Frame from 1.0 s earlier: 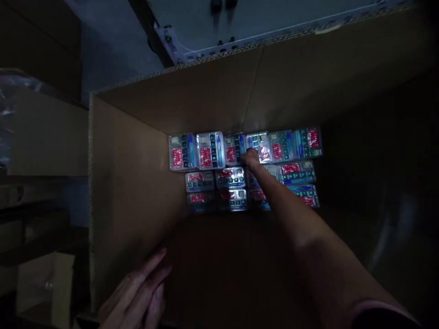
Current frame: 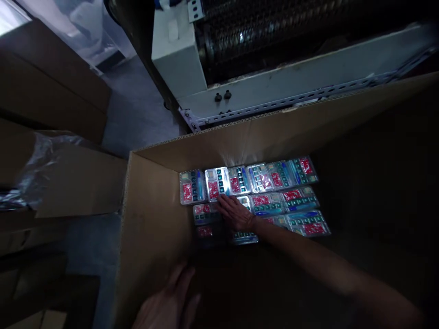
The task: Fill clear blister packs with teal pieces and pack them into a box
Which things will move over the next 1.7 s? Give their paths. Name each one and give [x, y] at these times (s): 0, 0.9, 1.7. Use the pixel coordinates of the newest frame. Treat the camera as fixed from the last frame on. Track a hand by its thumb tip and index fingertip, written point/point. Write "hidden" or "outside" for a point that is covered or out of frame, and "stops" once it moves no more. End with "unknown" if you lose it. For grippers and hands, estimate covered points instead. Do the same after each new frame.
left hand: [193, 288]/[198, 267] [209, 198]/[205, 180] [213, 198]/[204, 178]
right hand: [225, 218]/[214, 205] [215, 200]/[208, 182] [240, 182]/[247, 172]

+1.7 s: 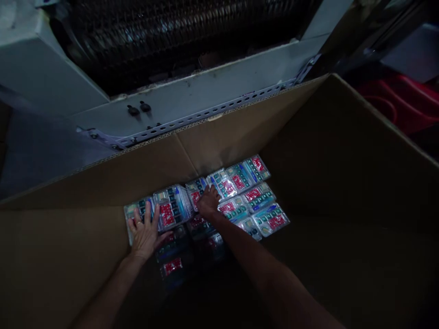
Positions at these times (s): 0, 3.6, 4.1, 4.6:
blister pack with teal pieces and red label: [139, 218] [139, 221] [138, 217] [140, 230]
left hand: [172, 228]/[157, 206] [164, 235]/[171, 213] [165, 226]/[169, 208] [168, 250]/[170, 235]
right hand: [201, 200]/[207, 186] [179, 202]/[186, 192] unknown

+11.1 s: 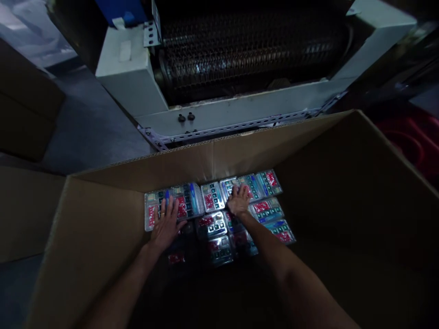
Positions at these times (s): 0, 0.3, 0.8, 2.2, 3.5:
left hand: [183, 219]/[178, 201] [184, 221]/[177, 202] [186, 224]/[181, 205] [180, 223]/[175, 206] [168, 237]/[169, 211]
right hand: [229, 195]/[233, 185] [228, 201]/[233, 189] [206, 209]/[205, 193] [179, 211]/[175, 195] [189, 221]/[188, 197]

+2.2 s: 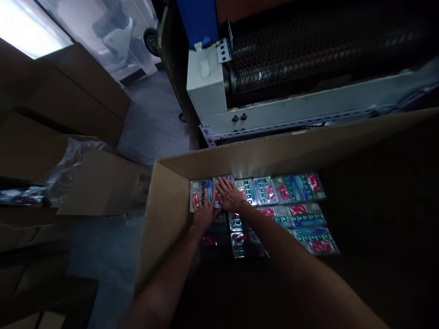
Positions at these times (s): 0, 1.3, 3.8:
left hand: [218, 208]/[214, 192] [208, 218]/[209, 197] [248, 232]/[244, 217]
right hand: [218, 197]/[216, 183] [225, 208]/[225, 186] unknown

